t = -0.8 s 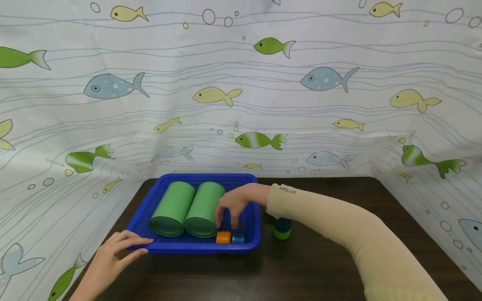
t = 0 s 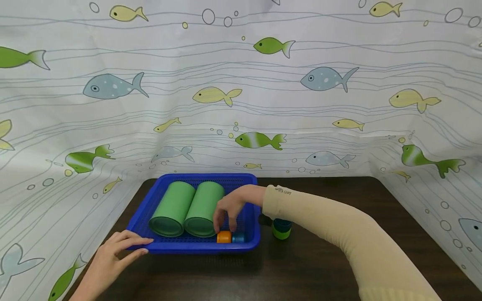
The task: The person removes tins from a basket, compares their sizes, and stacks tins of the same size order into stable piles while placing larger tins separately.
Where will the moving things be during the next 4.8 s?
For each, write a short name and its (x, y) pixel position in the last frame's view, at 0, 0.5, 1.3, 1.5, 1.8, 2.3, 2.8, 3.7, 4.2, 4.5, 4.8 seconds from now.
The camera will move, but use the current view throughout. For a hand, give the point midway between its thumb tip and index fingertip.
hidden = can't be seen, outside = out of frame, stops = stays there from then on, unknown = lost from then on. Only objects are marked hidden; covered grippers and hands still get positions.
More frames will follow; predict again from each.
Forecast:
small orange tin: (224, 237) (224, 238) (231, 225) (234, 217) (238, 208) (252, 189) (273, 178) (286, 187) (288, 197) (287, 198) (288, 201)
right hand: (220, 235) (219, 245) (225, 228) (229, 220) (232, 209) (245, 190) (266, 179) (279, 188) (282, 197) (282, 200) (282, 203)

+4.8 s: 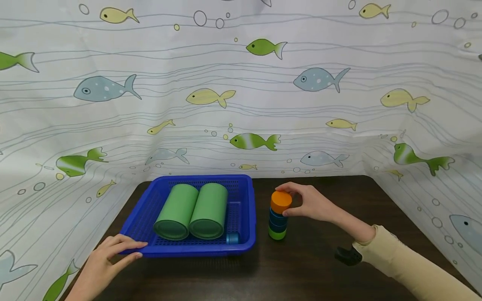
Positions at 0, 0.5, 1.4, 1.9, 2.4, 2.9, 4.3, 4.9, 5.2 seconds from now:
right hand: (276, 203) (275, 205) (276, 205) (276, 200) (264, 189) (236, 201) (228, 234) (222, 241) (225, 245)

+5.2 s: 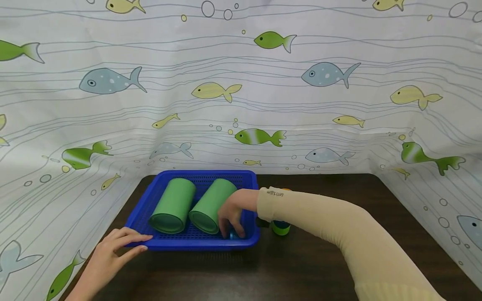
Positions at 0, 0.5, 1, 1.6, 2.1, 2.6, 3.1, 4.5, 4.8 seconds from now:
small blue tin: (234, 234) (237, 231) (234, 217) (240, 202) (251, 184) (265, 167) (280, 169) (288, 190) (288, 190)
right hand: (229, 241) (231, 236) (227, 221) (232, 203) (246, 187) (257, 168) (272, 169) (282, 191) (282, 191)

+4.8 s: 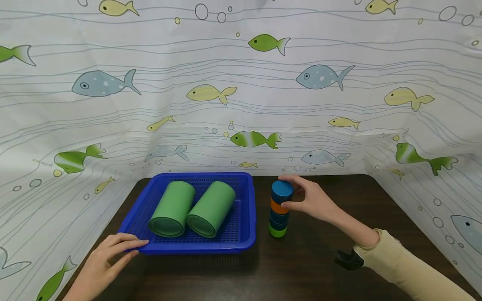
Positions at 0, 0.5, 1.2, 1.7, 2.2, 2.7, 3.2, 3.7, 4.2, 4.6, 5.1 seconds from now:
right hand: (277, 193) (277, 192) (277, 192) (278, 192) (275, 188) (250, 171) (198, 170) (186, 191) (190, 210) (190, 218) (193, 227)

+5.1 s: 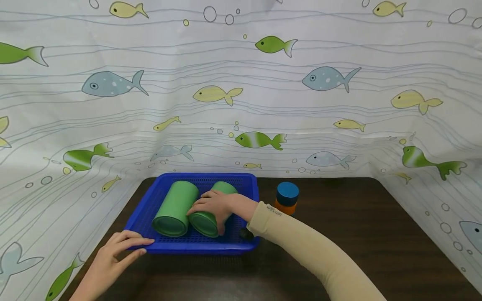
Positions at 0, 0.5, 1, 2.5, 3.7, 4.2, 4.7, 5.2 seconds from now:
large green tin: (212, 210) (211, 210) (212, 210) (220, 186) (294, 135) (329, 145) (331, 170) (329, 189)
right hand: (197, 227) (197, 228) (197, 225) (215, 175) (296, 124) (332, 134) (334, 159) (333, 178)

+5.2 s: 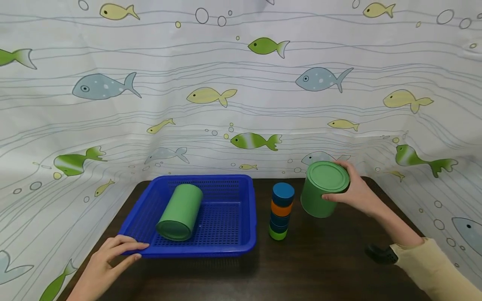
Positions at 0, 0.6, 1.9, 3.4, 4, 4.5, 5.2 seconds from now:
large green tin: (324, 189) (319, 206) (318, 214) stops
right hand: (328, 178) (323, 195) (321, 203) (322, 203) (323, 201) (319, 177) (281, 147)

